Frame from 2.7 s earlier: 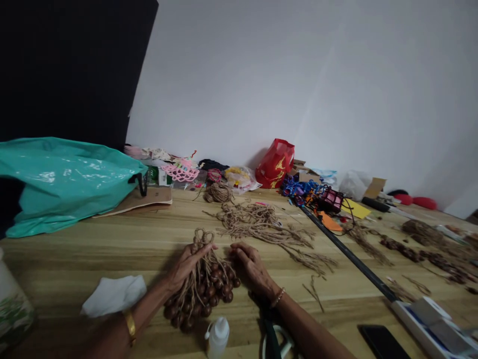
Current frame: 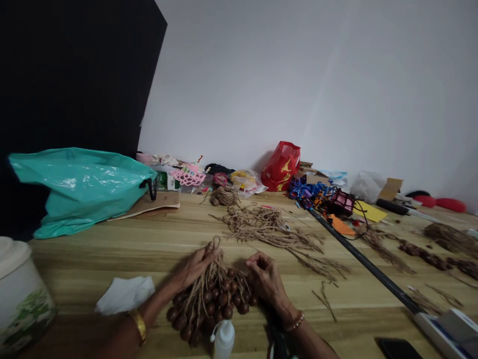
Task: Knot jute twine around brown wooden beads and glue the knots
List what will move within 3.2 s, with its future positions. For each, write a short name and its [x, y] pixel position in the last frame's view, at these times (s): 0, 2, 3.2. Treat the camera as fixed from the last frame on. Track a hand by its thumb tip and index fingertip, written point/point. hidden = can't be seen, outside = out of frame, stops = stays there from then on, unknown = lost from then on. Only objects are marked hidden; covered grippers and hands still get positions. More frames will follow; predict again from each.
large bunch of brown wooden beads on jute twine: [211, 294] [214, 296] [224, 297]
right hand: [246, 261]/[251, 267] [233, 256]/[234, 260] [224, 271]/[225, 275]

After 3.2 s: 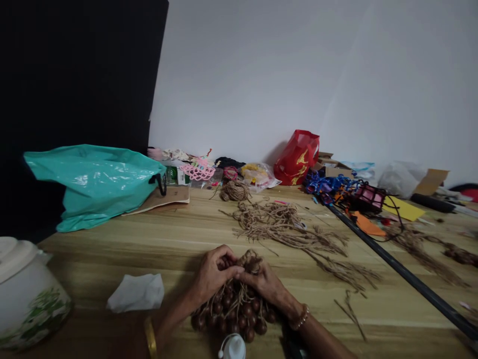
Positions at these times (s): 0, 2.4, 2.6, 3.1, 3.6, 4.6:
large bunch of brown wooden beads on jute twine: [234, 303] [234, 296] [233, 294] [232, 293] [231, 291] [233, 285]
left hand: [240, 268]/[235, 266] [231, 274]/[231, 262] [236, 272]/[235, 259] [239, 269]/[241, 270] [234, 269]/[230, 252] [232, 259]/[238, 262]
right hand: [233, 276]/[235, 278] [243, 269]/[244, 274] [242, 268]/[249, 272] [245, 263]/[246, 264] [240, 267]/[237, 275] [259, 252]/[262, 271]

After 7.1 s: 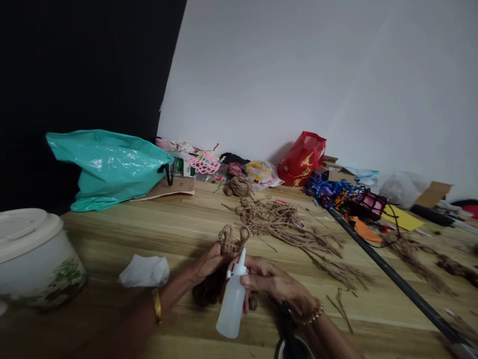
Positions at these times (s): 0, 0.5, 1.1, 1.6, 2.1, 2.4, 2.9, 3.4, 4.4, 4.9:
large bunch of brown wooden beads on jute twine: [222, 264] [228, 270] [232, 278] [231, 274] [232, 277] [234, 280] [236, 277] [236, 281] [234, 277] [233, 266]
white plastic glue bottle: [233, 301] hidden hidden hidden hidden hidden hidden hidden [224, 351] [224, 351]
left hand: [241, 258]/[236, 263] [240, 256]/[242, 249] [240, 250]/[243, 241] [247, 250]/[246, 259] [247, 249]/[247, 244] [247, 251]/[248, 241] [240, 254]/[244, 259] [244, 262]/[247, 257] [247, 256]/[248, 262] [237, 241]/[240, 249]

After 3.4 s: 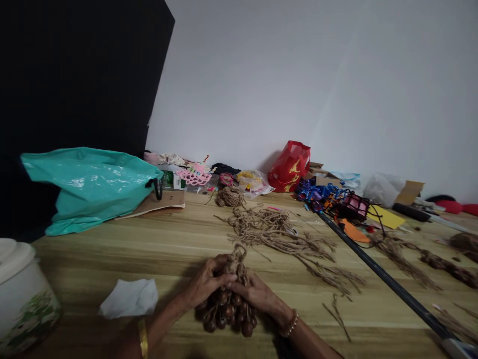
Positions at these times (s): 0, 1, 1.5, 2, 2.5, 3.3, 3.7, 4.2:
large bunch of brown wooden beads on jute twine: [230, 299] [228, 294] [227, 282] [227, 288] [227, 294] [225, 296] stops
left hand: [237, 277]/[241, 271] [240, 270]/[242, 276] [230, 255]/[234, 263] [231, 258]/[232, 263] [240, 267]/[239, 281] [234, 276]/[227, 273] [235, 270]/[234, 259] [236, 267]/[235, 266]

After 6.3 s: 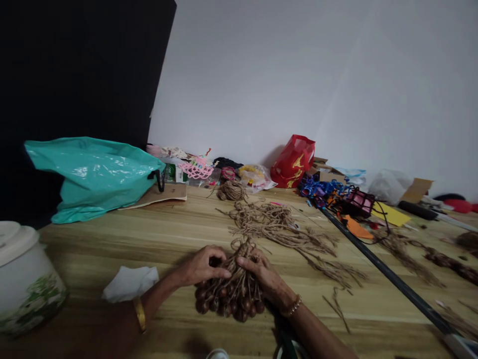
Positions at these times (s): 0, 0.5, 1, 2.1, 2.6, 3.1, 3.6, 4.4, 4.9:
left hand: [230, 274]/[226, 267] [232, 263]/[227, 272] [224, 270]/[226, 265] [232, 266]/[229, 265] [229, 262]/[232, 252] [230, 265]/[233, 254] [235, 255]/[232, 260] [237, 258]/[235, 259] [233, 264]/[231, 264]
right hand: [239, 261]/[238, 259] [239, 259]/[238, 260] [239, 259]/[238, 261] [238, 261]/[238, 253] [237, 262]/[237, 249] [240, 257]/[239, 254] [236, 260]/[238, 257] [239, 257]/[242, 254] [245, 246]/[247, 252]

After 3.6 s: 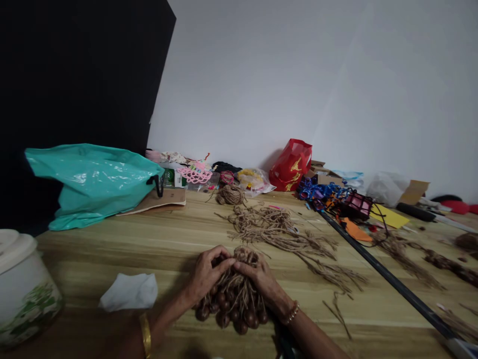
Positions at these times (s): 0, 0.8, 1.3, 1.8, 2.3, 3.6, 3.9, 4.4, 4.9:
large bunch of brown wooden beads on jute twine: [234, 297] [235, 296] [235, 295] [233, 295] [240, 297] [245, 302] stops
small jute tassel with brown wooden beads: hidden hidden hidden hidden [212, 279] [207, 260] [207, 259] [205, 267] [205, 260]
left hand: [234, 260]/[231, 266] [236, 263]/[234, 265] [232, 270]/[230, 270] [231, 264]/[231, 262] [230, 258]/[227, 254] [214, 237]/[210, 234] [214, 236]/[210, 233] [225, 245]/[222, 247] [214, 234]/[218, 244]
right hand: [235, 265]/[237, 263] [238, 262]/[241, 259] [244, 251]/[246, 257] [241, 254]/[240, 256] [240, 258]/[236, 256] [242, 259]/[240, 273] [241, 257]/[241, 271] [243, 251]/[240, 262] [244, 251]/[241, 259]

